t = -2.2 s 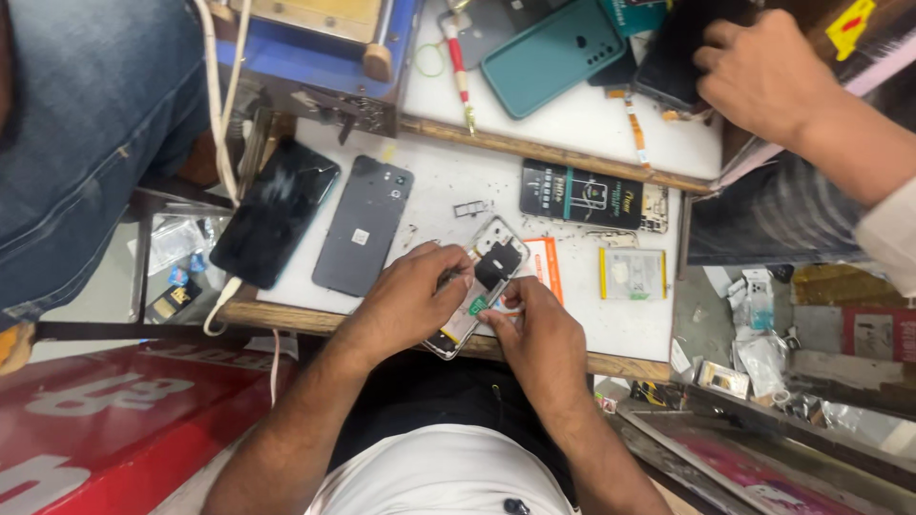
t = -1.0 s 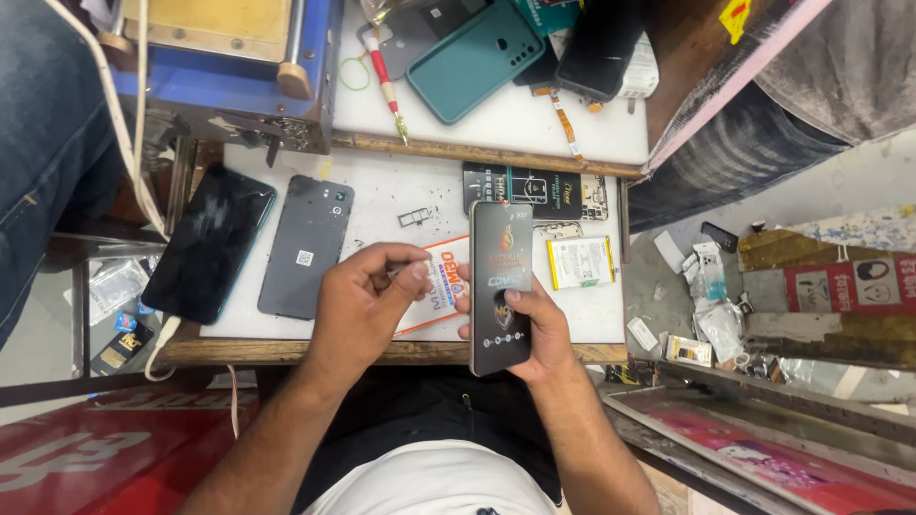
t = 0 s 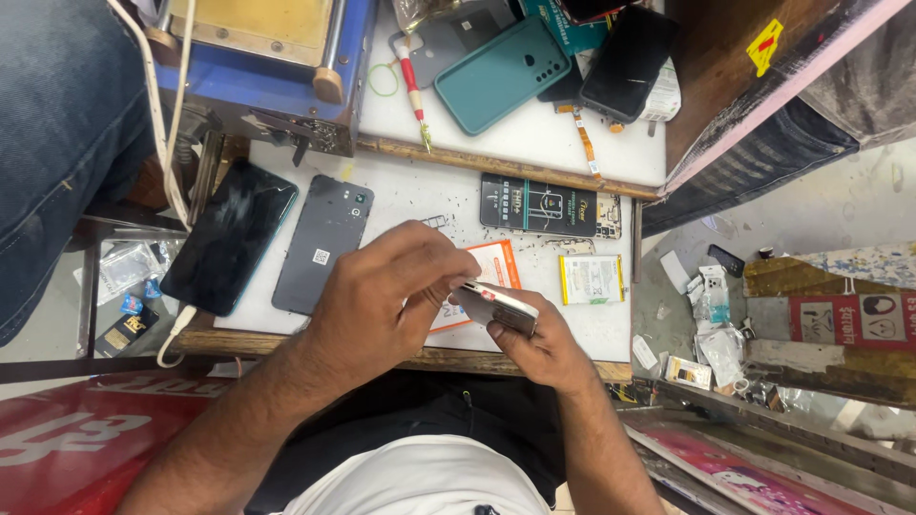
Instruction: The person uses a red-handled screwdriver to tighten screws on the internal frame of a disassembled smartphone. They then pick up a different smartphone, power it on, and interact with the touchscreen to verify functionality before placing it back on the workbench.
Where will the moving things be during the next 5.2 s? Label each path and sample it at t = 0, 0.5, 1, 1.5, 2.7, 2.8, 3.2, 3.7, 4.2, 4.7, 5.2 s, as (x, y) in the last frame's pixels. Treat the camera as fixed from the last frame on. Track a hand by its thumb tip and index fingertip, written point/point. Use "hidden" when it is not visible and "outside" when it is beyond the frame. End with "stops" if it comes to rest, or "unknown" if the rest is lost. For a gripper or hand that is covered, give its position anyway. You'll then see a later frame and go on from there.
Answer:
disassembled smartphone: (495, 306) (490, 300) (489, 325) (485, 326) (455, 297) stops
left hand: (458, 278)/(465, 263) (437, 287)/(454, 257) (454, 271)/(456, 254) (447, 299)/(447, 257) (446, 334)/(464, 312) (448, 338)/(460, 311) (337, 267)/(325, 238) (404, 208)/(396, 178) (364, 210)/(352, 185) (446, 344)/(447, 286) (444, 329)/(474, 290)
right hand: (498, 330)/(488, 298) (491, 324)/(483, 286) (487, 348)/(478, 294) (487, 341)/(480, 285) (525, 342)/(520, 333) (526, 334)/(521, 323) (516, 323)/(518, 304) (541, 330)/(537, 315) (540, 335)/(533, 318) stops

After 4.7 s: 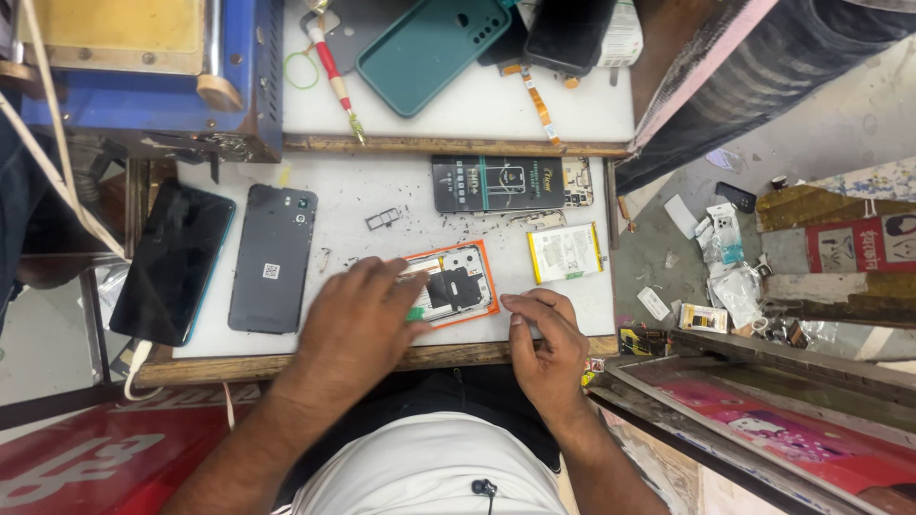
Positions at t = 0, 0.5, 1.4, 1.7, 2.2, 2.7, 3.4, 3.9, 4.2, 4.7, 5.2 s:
left hand: (425, 334)/(417, 275) (421, 318)/(446, 275) (436, 334)/(431, 273) (439, 334)/(433, 271) (443, 328)/(436, 266) (365, 310)/(346, 267) (191, 276)/(164, 250) (196, 270)/(166, 248) (147, 273)/(132, 252) (189, 249)/(178, 228) (374, 121)/(359, 104)
right hand: (520, 314)/(510, 296) (517, 311)/(511, 290) (503, 311)/(504, 285) (503, 308)/(502, 283) (502, 302)/(502, 273) (531, 301)/(531, 274) (522, 300)/(519, 275) (513, 304)/(510, 279) (511, 302)/(509, 278) stops

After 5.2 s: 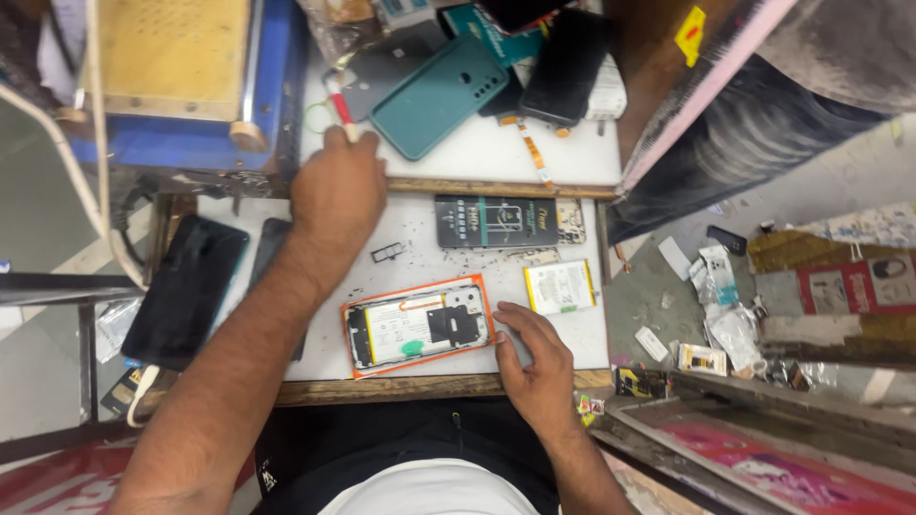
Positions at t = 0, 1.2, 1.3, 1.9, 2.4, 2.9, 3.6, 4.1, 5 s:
white glue tube with green nozzle: (607, 92) (607, 92) (607, 92) (607, 92) (607, 92) (610, 75) (628, 87) (643, 97) (418, 392)
left hand: (383, 166)/(369, 150) (402, 330)/(396, 262) (378, 277)/(365, 220) (369, 147)/(356, 122) (365, 246)/(368, 234) (373, 241)/(374, 229) (376, 239)/(378, 226) (374, 234)/(378, 223) (412, 403)/(406, 374)
right hand: (503, 336)/(501, 314) (514, 326)/(513, 312) (514, 325)/(511, 311) (510, 325)/(506, 312) (517, 317)/(508, 303) (600, 106)/(609, 94) (601, 92)/(608, 65) (634, 70)/(676, 70) (491, 399)/(505, 360)

